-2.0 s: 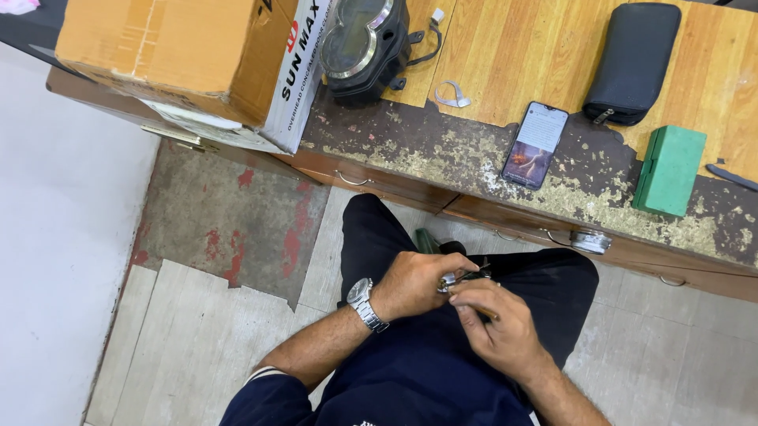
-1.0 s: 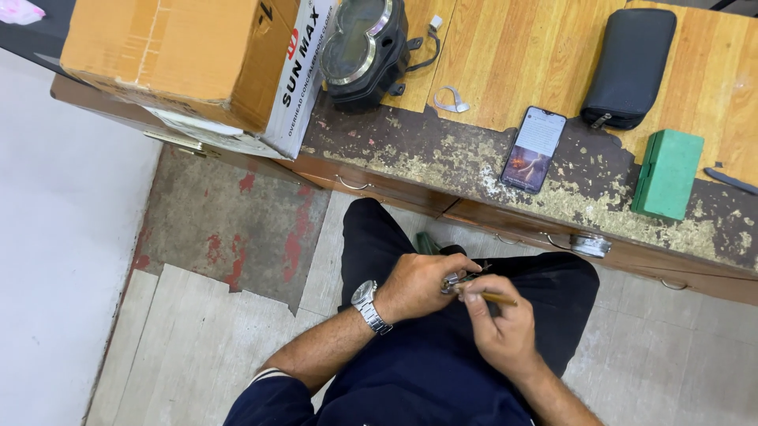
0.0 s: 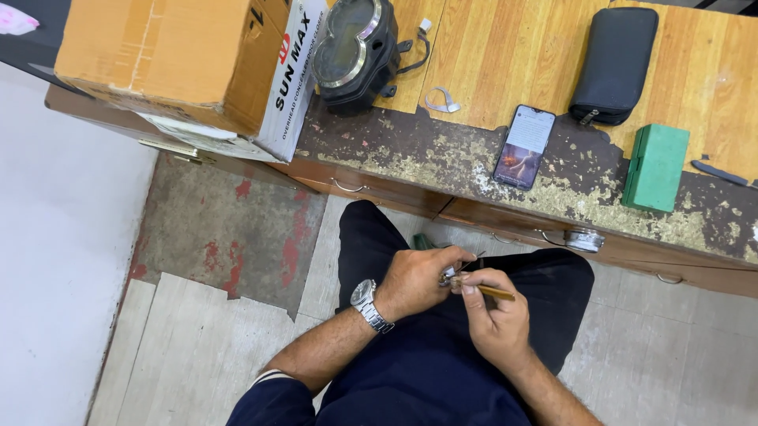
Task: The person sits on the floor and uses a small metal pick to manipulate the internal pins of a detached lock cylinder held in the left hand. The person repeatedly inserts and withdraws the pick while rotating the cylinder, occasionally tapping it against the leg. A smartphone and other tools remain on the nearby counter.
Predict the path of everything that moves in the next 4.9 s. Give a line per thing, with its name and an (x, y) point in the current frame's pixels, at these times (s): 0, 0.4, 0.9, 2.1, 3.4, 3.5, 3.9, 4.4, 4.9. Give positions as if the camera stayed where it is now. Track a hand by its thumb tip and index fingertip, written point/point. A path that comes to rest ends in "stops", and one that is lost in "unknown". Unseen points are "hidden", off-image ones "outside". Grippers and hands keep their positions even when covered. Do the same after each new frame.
lock pick with wooden handle: (486, 290) (480, 312) (484, 298) (481, 306) (483, 290) (486, 287) (484, 288) (482, 288) (486, 277)
left hand: (461, 279)/(470, 256) (459, 276)/(473, 256) (458, 278)/(470, 257) (457, 277)/(467, 258) (459, 280)/(470, 264) (460, 283)/(468, 266) (461, 281)/(467, 260) (463, 287)/(474, 271) (462, 277)/(470, 256)
right hand: (468, 285)/(464, 280) (456, 298)/(452, 295) (465, 291)/(462, 287) (457, 295)/(453, 293) (465, 288)/(459, 286) (466, 285)/(463, 282) (466, 286)/(461, 284) (463, 283)/(457, 281) (468, 273)/(465, 270)

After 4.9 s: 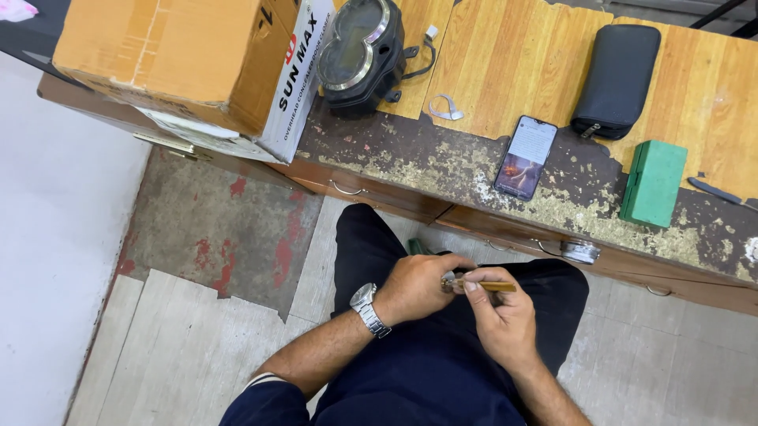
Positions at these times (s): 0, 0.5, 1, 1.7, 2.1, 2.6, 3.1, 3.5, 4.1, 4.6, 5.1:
silver lock cylinder with tension wrench: (450, 282) (425, 254) (419, 255) (423, 258) (408, 257) (399, 253) (400, 252) (402, 254) (396, 253) (401, 254) (406, 257)
lock pick with wooden handle: (488, 286) (507, 262) (563, 248) (521, 216) (493, 201) (472, 208) (469, 207) (467, 204) (474, 213) (478, 224) (479, 224)
left hand: (463, 285)/(472, 264) (437, 252)/(446, 238) (434, 254)/(447, 242) (437, 259)/(449, 246) (419, 257)/(431, 244) (409, 253)/(422, 241) (409, 249)/(422, 237) (409, 252)/(422, 241) (404, 253)/(417, 240) (411, 255)/(425, 241) (419, 258)/(432, 243)
right hand: (471, 282)/(467, 279) (506, 264)/(498, 254) (575, 231)/(568, 220) (511, 212)/(513, 206) (475, 192)/(480, 189) (467, 210)/(468, 200) (468, 214)/(466, 207) (470, 216)/(468, 208) (474, 209)/(471, 201) (477, 217)/(474, 209) (477, 220)/(471, 211)

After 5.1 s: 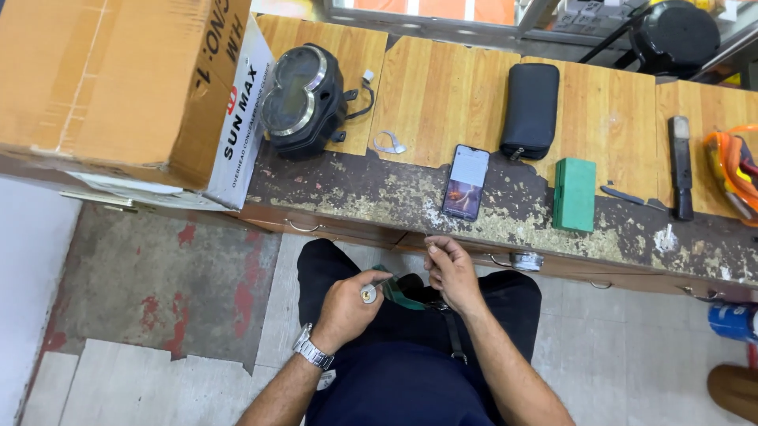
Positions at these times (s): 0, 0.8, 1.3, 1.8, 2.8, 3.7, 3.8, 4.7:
silver lock cylinder with tension wrench: (368, 293) (365, 294) (359, 296) (361, 294) (365, 296) (371, 300) (372, 299) (394, 298)
lock pick with wooden handle: (434, 251) (423, 242) (427, 237) (426, 236) (435, 258) (442, 273) (441, 272) (453, 294)
left hand: (380, 293)/(391, 276) (377, 296)/(388, 278) (370, 296)/(382, 278) (370, 295)/(382, 277) (375, 296)/(386, 279) (384, 297)/(394, 280) (384, 298)/(394, 281) (406, 300)/(421, 286)
right hand: (432, 247)/(425, 239) (427, 245)/(425, 246) (421, 236)/(422, 234) (418, 237)/(425, 235) (438, 270)/(434, 237) (454, 283)/(421, 254) (454, 282)/(420, 253) (449, 295)/(440, 287)

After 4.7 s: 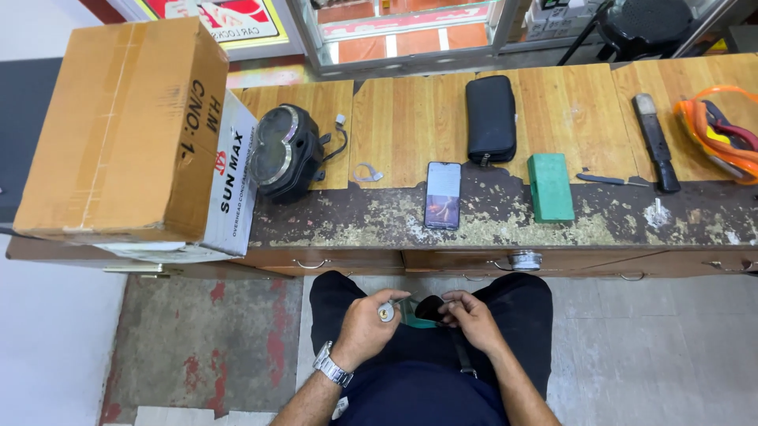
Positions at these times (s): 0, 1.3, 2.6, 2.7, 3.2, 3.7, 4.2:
silver lock cylinder with tension wrench: (386, 311) (380, 308) (365, 291) (363, 293) (360, 297) (330, 301) (334, 311)
lock pick with wooden handle: (456, 303) (444, 306) (445, 294) (443, 294) (449, 295) (448, 294) (456, 294)
left hand: (398, 311)/(410, 296) (400, 293)/(408, 288) (382, 279)/(389, 266) (380, 279)/(387, 267) (379, 282)/(384, 270) (348, 283)/(349, 273) (352, 294)/(352, 284)
right hand: (451, 304)/(442, 298) (440, 307)/(432, 299) (442, 282)/(436, 295) (440, 285)/(434, 298) (446, 282)/(443, 303) (448, 285)/(439, 286) (457, 287)/(444, 286)

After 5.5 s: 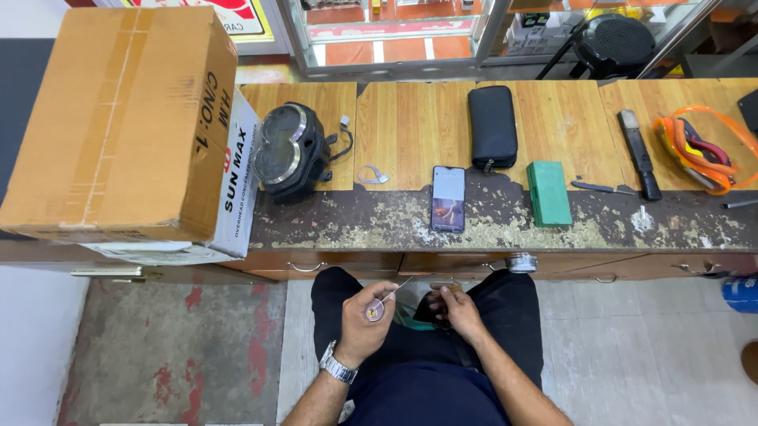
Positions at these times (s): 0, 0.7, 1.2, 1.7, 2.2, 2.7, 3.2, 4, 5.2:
silver lock cylinder with tension wrench: (374, 310) (344, 297) (364, 271) (361, 303) (411, 295) (489, 290) (452, 299) (406, 302) (380, 307)
lock pick with wooden handle: (445, 286) (428, 289) (423, 287) (431, 293) (433, 293) hidden hidden (437, 287) (461, 210)
left hand: (394, 297)/(397, 287) (365, 281)/(365, 273) (388, 256)/(389, 249) (385, 287)/(385, 279) (434, 286)/(437, 279) (509, 286)/(519, 280) (475, 293)/(483, 287) (429, 295)/(435, 287) (403, 299)/(408, 293)
right hand: (444, 287)/(431, 288) (426, 289)/(420, 290) (417, 286)/(409, 288) (422, 290)/(416, 290) (422, 292)/(417, 292) (445, 288)/(437, 291) (435, 295)/(434, 292) (430, 285)/(427, 291) (461, 212)/(454, 195)

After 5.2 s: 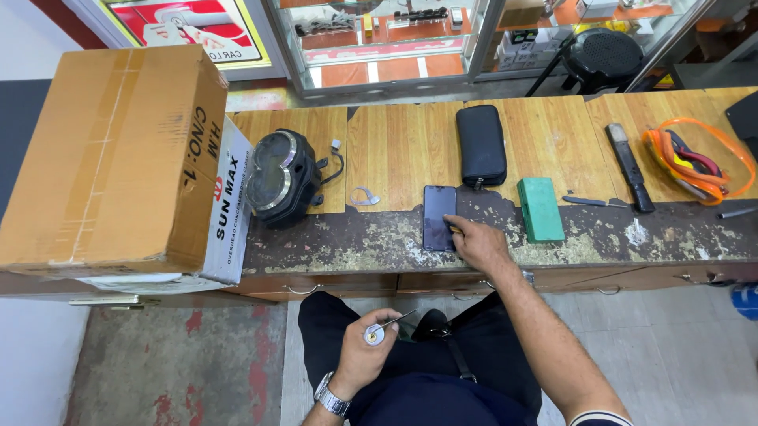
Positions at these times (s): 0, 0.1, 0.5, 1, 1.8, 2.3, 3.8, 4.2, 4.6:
silver lock cylinder with tension wrench: (374, 335) (376, 333) (388, 329) (390, 328) (401, 325) (399, 325) (401, 326) (397, 321) (394, 318)
lock pick with wooden handle: (455, 231) (455, 232) (456, 233) (454, 229) (499, 233) (498, 234) (496, 235) (500, 253) (474, 293)
left hand: (397, 325)/(402, 319) (400, 323)/(403, 317) (413, 320)/(417, 313) (415, 320)/(419, 313) (424, 317)/(430, 310) (423, 317)/(429, 310) (423, 317)/(428, 310) (418, 312)/(422, 305) (416, 308)/(420, 301)
right hand: (455, 233)/(447, 215) (455, 235)/(446, 216) (454, 234)/(446, 217) (451, 230)/(446, 210) (489, 238)/(477, 229) (488, 239)/(476, 232) (484, 240)/(473, 233) (495, 249)/(475, 246) (478, 276)/(453, 280)

